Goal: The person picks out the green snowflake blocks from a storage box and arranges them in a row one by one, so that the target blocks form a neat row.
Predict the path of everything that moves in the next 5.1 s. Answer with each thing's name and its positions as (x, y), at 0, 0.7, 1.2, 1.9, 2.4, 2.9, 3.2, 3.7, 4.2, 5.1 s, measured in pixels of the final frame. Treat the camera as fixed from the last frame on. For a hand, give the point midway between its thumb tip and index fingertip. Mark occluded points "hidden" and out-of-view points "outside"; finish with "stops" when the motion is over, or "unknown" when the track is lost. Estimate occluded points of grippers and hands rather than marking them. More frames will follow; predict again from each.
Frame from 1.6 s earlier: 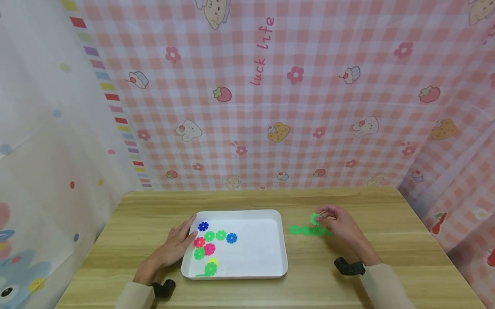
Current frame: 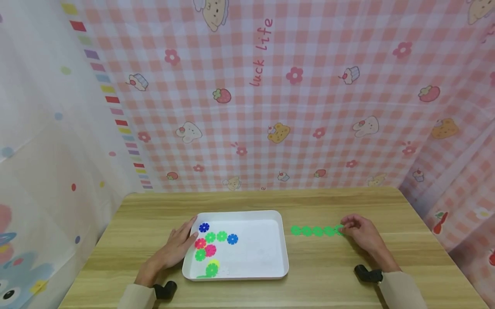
right hand: (335, 222) (333, 220) (308, 208) (251, 214) (223, 227) (214, 233) (213, 235) (217, 234) (221, 234) (223, 230)

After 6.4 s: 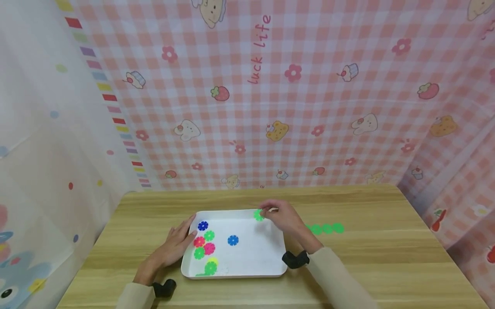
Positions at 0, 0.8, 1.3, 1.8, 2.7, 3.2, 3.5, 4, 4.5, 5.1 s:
green snowflake block: (259, 215) (319, 210) (344, 217) (350, 225) stops
right hand: (257, 208) (314, 203) (339, 208) (344, 216) (344, 220) (333, 208) (311, 200) (267, 208) (233, 232) (213, 255)

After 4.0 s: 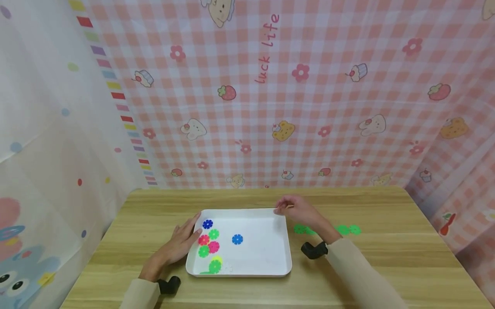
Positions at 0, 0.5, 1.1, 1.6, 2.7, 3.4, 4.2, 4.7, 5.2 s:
green snowflake block: (215, 266) (215, 266) (215, 266) (215, 266) (217, 263) (221, 258) (241, 233) (263, 216) (301, 204)
right hand: (272, 208) (237, 231) (218, 254) (214, 260) (217, 257) (219, 251) (239, 228) (261, 211) (297, 200)

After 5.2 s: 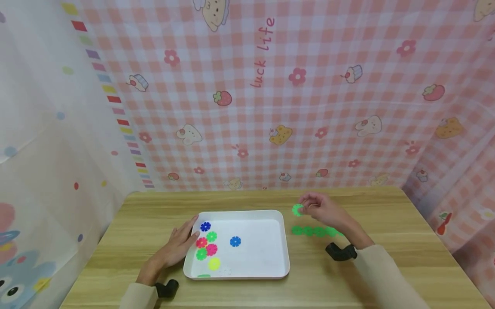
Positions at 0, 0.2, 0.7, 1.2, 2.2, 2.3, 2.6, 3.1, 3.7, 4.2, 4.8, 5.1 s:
green snowflake block: (298, 209) (314, 208) (349, 213) (364, 223) (364, 228) stops
right hand: (295, 205) (310, 204) (343, 208) (357, 217) (359, 224) (359, 223) (359, 223) (344, 209) (289, 204) (248, 219) (217, 229) (213, 229)

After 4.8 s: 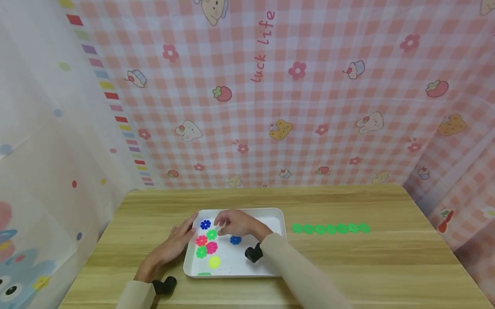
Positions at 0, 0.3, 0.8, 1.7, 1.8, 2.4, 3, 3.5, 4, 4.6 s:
green snowflake block: (212, 234) (212, 234) (211, 234) (212, 234) (212, 234) (219, 229) (236, 220) (262, 217) (305, 210) (346, 211)
right hand: (216, 227) (213, 227) (211, 230) (213, 231) (213, 231) (220, 224) (236, 215) (262, 212) (304, 206) (343, 206)

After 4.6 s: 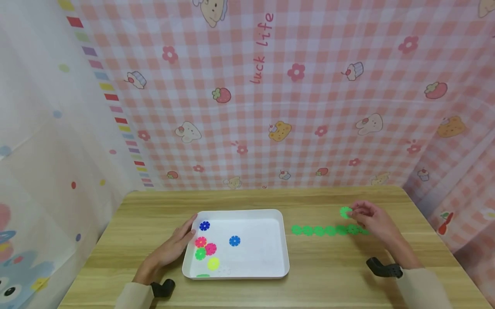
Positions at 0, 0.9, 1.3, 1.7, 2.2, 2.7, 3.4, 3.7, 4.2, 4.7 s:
green snowflake block: (346, 212) (374, 223) (376, 227) stops
right hand: (342, 207) (368, 218) (371, 222) (371, 222) (371, 222) (363, 212) (316, 191) (285, 193) (246, 205) (214, 231)

